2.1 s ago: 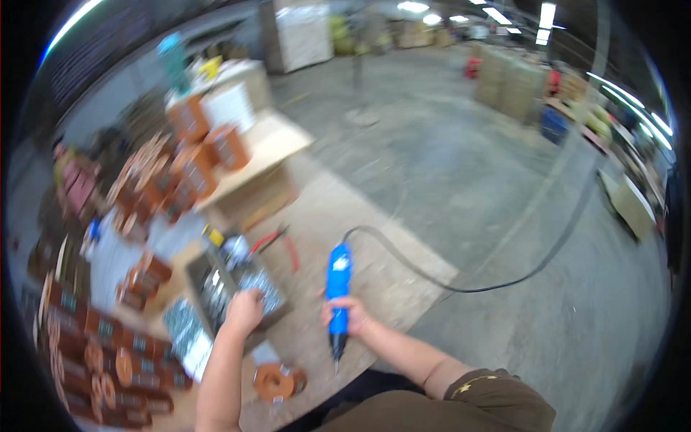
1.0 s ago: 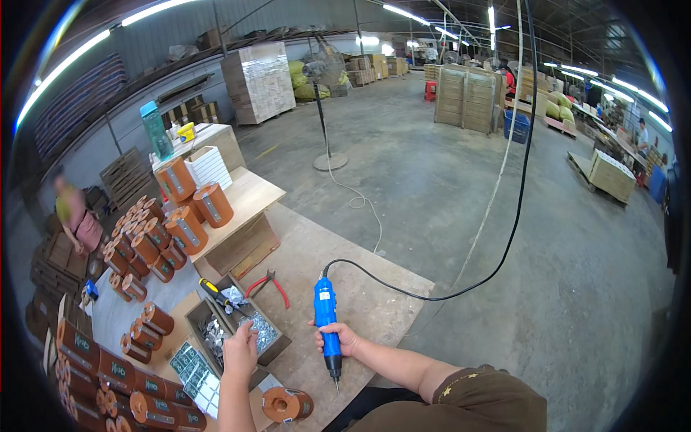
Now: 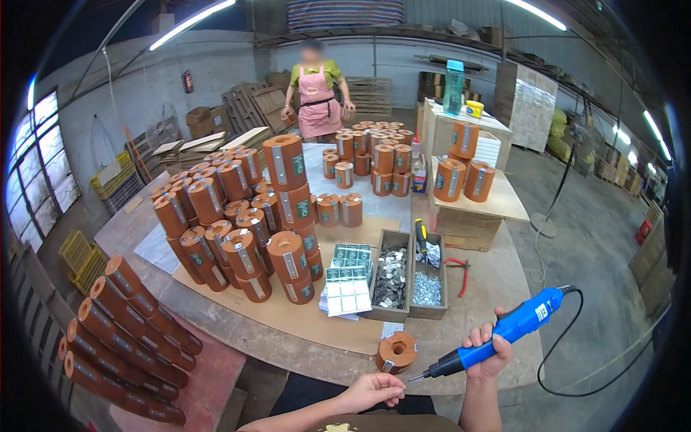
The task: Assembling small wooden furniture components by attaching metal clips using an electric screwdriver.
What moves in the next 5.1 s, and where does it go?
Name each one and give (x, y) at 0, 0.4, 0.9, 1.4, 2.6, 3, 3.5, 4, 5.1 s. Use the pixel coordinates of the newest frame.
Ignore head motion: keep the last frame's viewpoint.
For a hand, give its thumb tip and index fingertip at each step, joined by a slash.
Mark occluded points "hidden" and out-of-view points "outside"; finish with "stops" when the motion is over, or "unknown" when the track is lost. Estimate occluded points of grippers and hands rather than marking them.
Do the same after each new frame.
blue electric screwdriver: (503, 332) (498, 334) (508, 342) (507, 344) (515, 342) (500, 327) (507, 339) (499, 349) (495, 345)
small silver screw: (408, 380) (407, 385) (410, 390) hidden hidden hidden (411, 403) (412, 415) (419, 404)
left hand: (398, 388)/(404, 388) (401, 389)/(405, 390) (404, 394)/(407, 394) (401, 391)/(403, 390) (395, 399)/(397, 402) (402, 410)/(402, 410) (405, 404)/(406, 407) (407, 417)/(406, 420) (416, 404)/(418, 402)
right hand: (499, 339)/(500, 306) (495, 342)/(497, 309) (495, 354)/(500, 320) (477, 366)/(484, 326) (486, 368)/(489, 324) (481, 371)/(468, 316) (487, 373)/(483, 322) (482, 374)/(480, 331) (505, 351)/(497, 312)

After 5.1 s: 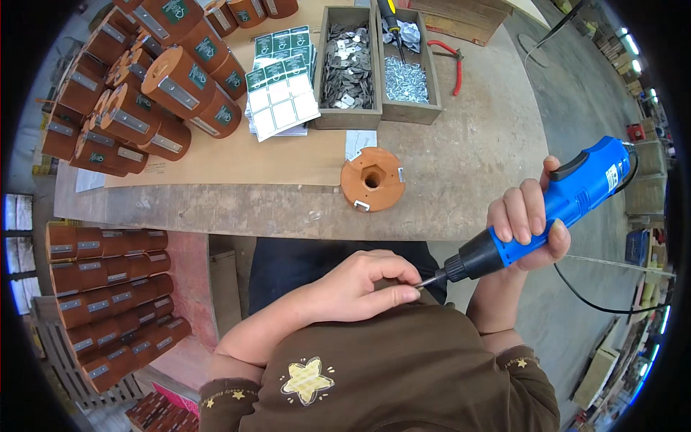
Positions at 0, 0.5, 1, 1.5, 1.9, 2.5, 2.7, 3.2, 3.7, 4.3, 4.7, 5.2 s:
blue electric screwdriver: (545, 211) (580, 204) (591, 222) (595, 206) (614, 244) (614, 248) (613, 250) (610, 239) (586, 223) (564, 185) (562, 179) (560, 166)
small silver screw: (418, 286) (441, 253) (444, 265) (456, 285) (480, 324) (474, 329) (471, 325) (453, 286) (440, 262) (438, 233) (440, 229) (437, 221)
left hand: (413, 291)/(415, 280) (347, 93)/(356, 83) (345, 95)/(346, 86) (345, 173)/(351, 171) (339, 153)/(343, 154) (333, 172)/(355, 176) (332, 172)/(352, 172) (335, 172)/(361, 173) (376, 212)/(377, 189) (391, 228)/(393, 210) (399, 204)/(396, 190) (400, 203)/(397, 190)
right hand: (561, 229)/(553, 148) (609, 221)/(607, 147) (610, 239)/(614, 169) (584, 227)/(589, 163) (595, 259)/(612, 196) (593, 265)/(612, 201) (591, 263)/(611, 200) (589, 257)/(603, 192) (589, 227)/(593, 176) (573, 187)/(569, 144) (569, 180)/(564, 140) (569, 166)/(562, 126)

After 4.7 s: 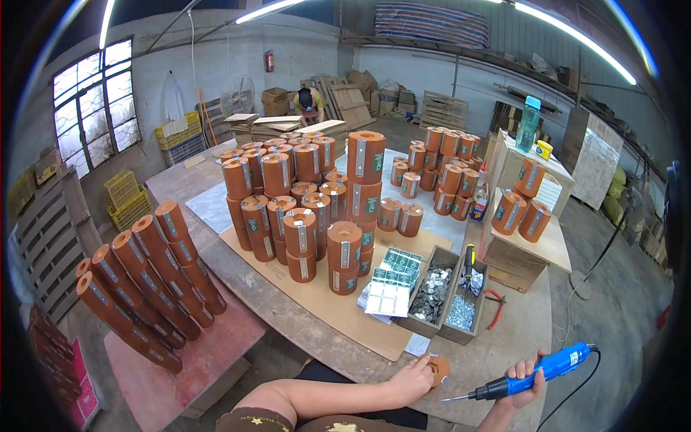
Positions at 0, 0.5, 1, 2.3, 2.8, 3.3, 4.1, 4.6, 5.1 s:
blue electric screwdriver: (536, 373) (536, 365) (533, 387) (523, 408) (521, 392) (501, 371) (494, 367) (492, 365) (485, 372)
small flat metal clip: hidden hidden (422, 367) (424, 384) stops
small silver screw: (446, 400) (446, 394) (437, 410) (441, 413) (436, 403) (433, 369) (428, 365) (431, 363) hidden
left hand: (425, 383)/(426, 375) (426, 383)/(427, 375) (407, 377)/(419, 353) (415, 388)/(426, 376) (421, 387)/(426, 375) stops
right hand: (540, 371)/(543, 349) (541, 363)/(543, 340) (554, 384)/(556, 349) (546, 407)/(552, 371) (544, 390)/(546, 354) (507, 370)/(526, 332) (486, 365)/(513, 329) (473, 363)/(505, 326) (454, 376)/(494, 338)

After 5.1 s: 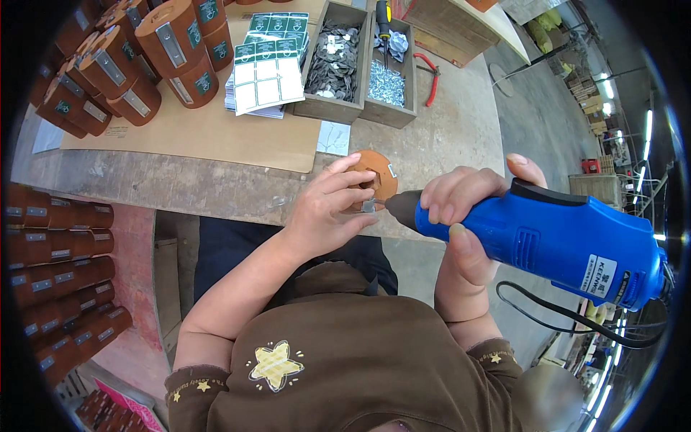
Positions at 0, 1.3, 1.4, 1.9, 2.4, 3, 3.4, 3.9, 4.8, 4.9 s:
blue electric screwdriver: (518, 230) (536, 184) (536, 183) (530, 165) (447, 138) (451, 114) (452, 120) (458, 115) (462, 114) (464, 112)
left hand: (368, 215)/(372, 196) (376, 207)/(376, 189) (375, 206)/(375, 192) (373, 206)/(373, 190) (358, 215)/(351, 204) (358, 208)/(351, 195) (359, 210)/(354, 198) (358, 213)/(355, 198) (328, 190)/(323, 176) (321, 184)/(312, 183)
right hand: (452, 229)/(522, 150) (440, 182)/(492, 122) (436, 184)/(489, 125) (434, 172)/(479, 119) (401, 181)/(421, 134) (406, 163)/(428, 102) (404, 164)/(425, 118) (409, 163)/(423, 140) (404, 155)/(428, 116) (408, 148)/(430, 110)

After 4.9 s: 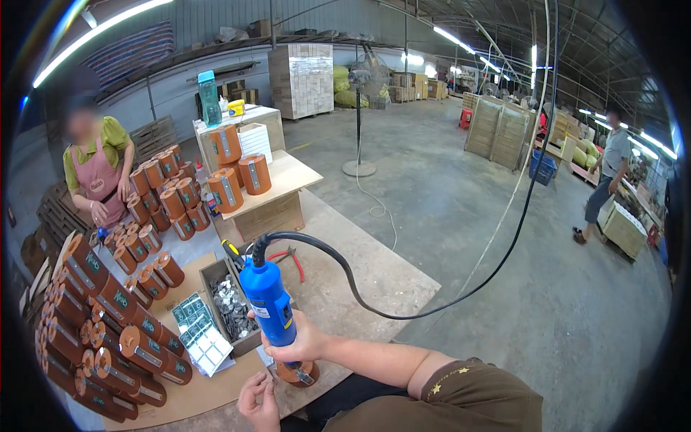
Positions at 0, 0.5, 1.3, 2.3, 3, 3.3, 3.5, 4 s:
blue electric screwdriver: (272, 308) (278, 312) (302, 304) (295, 315) (349, 290) (363, 285) (366, 290) (364, 292)
small flat metal clip: hidden (302, 376) (302, 376) (302, 376) (302, 374) (305, 372) (299, 375) (279, 368)
left hand: (272, 384)/(267, 387) (266, 389)/(265, 386) (310, 381)/(294, 368) (311, 379)/(297, 368) (314, 379)/(292, 365) (320, 375)/(274, 361) (312, 379)/(275, 355) (309, 382)/(272, 364)
right hand: (265, 348)/(259, 324) (271, 354)/(256, 317) (278, 346)/(269, 308) (278, 354)/(265, 313) (342, 291)/(335, 253) (350, 292)/(345, 260) (360, 290)/(352, 260) (359, 298)/(350, 265)

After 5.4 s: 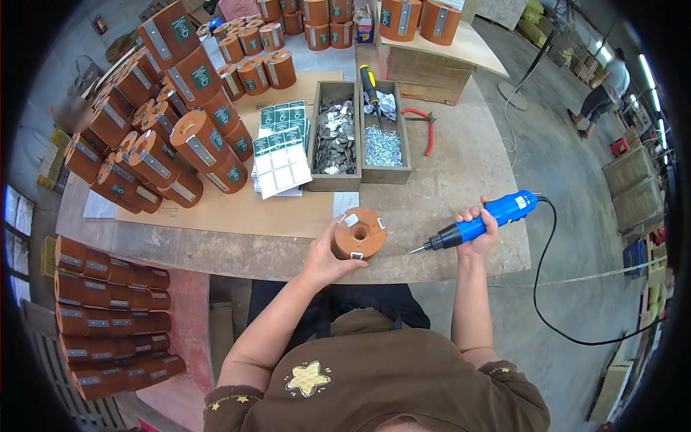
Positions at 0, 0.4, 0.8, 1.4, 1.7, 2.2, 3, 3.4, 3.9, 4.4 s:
blue electric screwdriver: (483, 221) (472, 222) (462, 220) (463, 217) (461, 213) (515, 227) (522, 271) (533, 294) (525, 258) (533, 268)
small silver screw: hidden hidden hidden hidden hidden (372, 261) (384, 278) (389, 293) (395, 302) (397, 300)
left hand: (365, 265)/(343, 220) (344, 183)/(335, 182) (370, 159)/(373, 157) (382, 152)/(383, 150) (382, 158)/(378, 154) (353, 260)/(359, 255) (372, 268)/(379, 280) (380, 283)/(384, 294) (388, 306)/(390, 309) (390, 305)/(396, 303)
right hand: (485, 212)/(484, 197) (475, 215)/(474, 202) (456, 215)/(456, 203) (455, 212)/(455, 201) (456, 209)/(456, 198) (514, 227)/(520, 188) (498, 287)/(526, 221) (501, 318)/(539, 244) (515, 288)/(526, 213) (507, 293)/(534, 222)

